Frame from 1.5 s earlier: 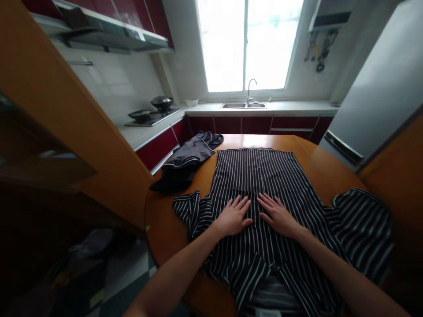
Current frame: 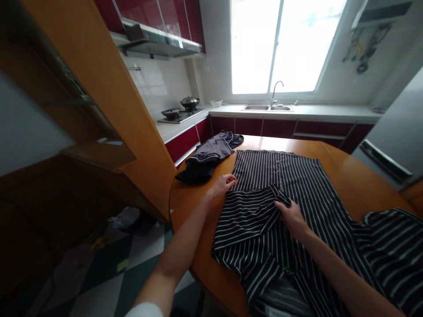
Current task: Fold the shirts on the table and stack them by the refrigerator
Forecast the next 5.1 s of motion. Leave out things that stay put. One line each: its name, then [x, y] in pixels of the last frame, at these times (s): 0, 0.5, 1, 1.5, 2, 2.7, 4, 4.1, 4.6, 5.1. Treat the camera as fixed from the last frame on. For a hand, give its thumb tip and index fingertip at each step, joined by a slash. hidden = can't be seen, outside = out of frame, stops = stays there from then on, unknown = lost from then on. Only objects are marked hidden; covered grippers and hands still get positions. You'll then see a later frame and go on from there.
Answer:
left hand: [238, 182]/[238, 182] [234, 190]/[232, 189] [235, 190]/[233, 190] [245, 213]/[250, 204] [237, 204]/[236, 192] [248, 188]/[253, 183] [251, 197]/[255, 187] [252, 212]/[258, 199] [234, 240]/[241, 221] [249, 262]/[264, 243]
right hand: [275, 201]/[274, 198] [282, 196]/[282, 195] [284, 197]/[284, 196] [285, 199]/[285, 194] [285, 201]/[287, 193] [288, 201]/[287, 193] [274, 204]/[281, 194] stops

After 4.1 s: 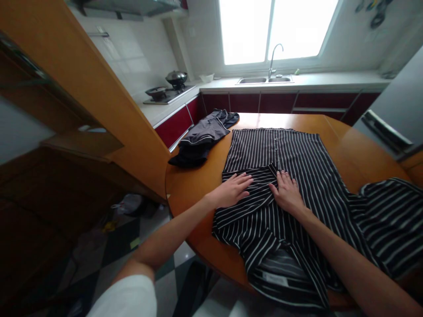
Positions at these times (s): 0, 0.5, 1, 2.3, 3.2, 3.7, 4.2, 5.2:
left hand: [249, 192]/[255, 180] [232, 219]/[239, 201] [247, 238]/[262, 221] [238, 168]/[237, 160] [247, 173]/[248, 166] [227, 168]/[228, 167] [230, 168]/[234, 164] [251, 180]/[254, 171]

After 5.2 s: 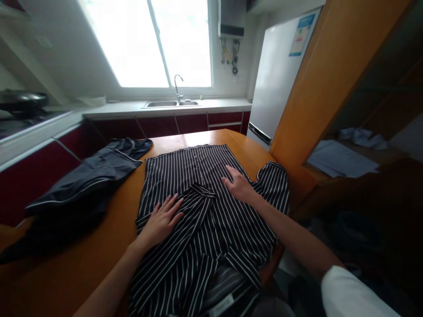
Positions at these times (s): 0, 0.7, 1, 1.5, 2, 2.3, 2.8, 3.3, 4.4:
left hand: [180, 213]/[182, 200] [179, 213]/[182, 199] [180, 213]/[183, 200] [181, 214]/[183, 201] [202, 198]/[202, 196] [212, 196]/[212, 191] [201, 185]/[204, 185] [198, 197]/[200, 196] [202, 200]/[203, 195]
right hand: [224, 178]/[225, 166] [284, 177]/[284, 176] [281, 169]/[278, 166] [228, 201]/[219, 198] [256, 174]/[251, 175] [250, 179]/[247, 180] [246, 179]/[246, 183] [246, 179]/[247, 182] [250, 204]/[243, 192]

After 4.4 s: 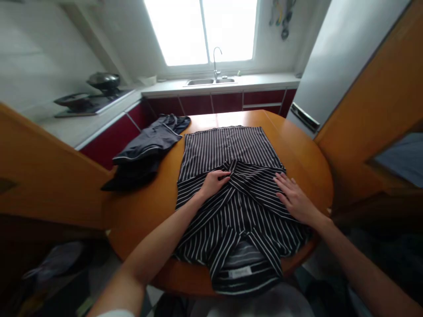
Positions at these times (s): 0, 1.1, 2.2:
left hand: [229, 177]/[231, 172] [227, 176]/[230, 172] [223, 170]/[228, 166]
right hand: [278, 191]/[272, 178] [279, 191]/[277, 176] [275, 164]/[276, 156]

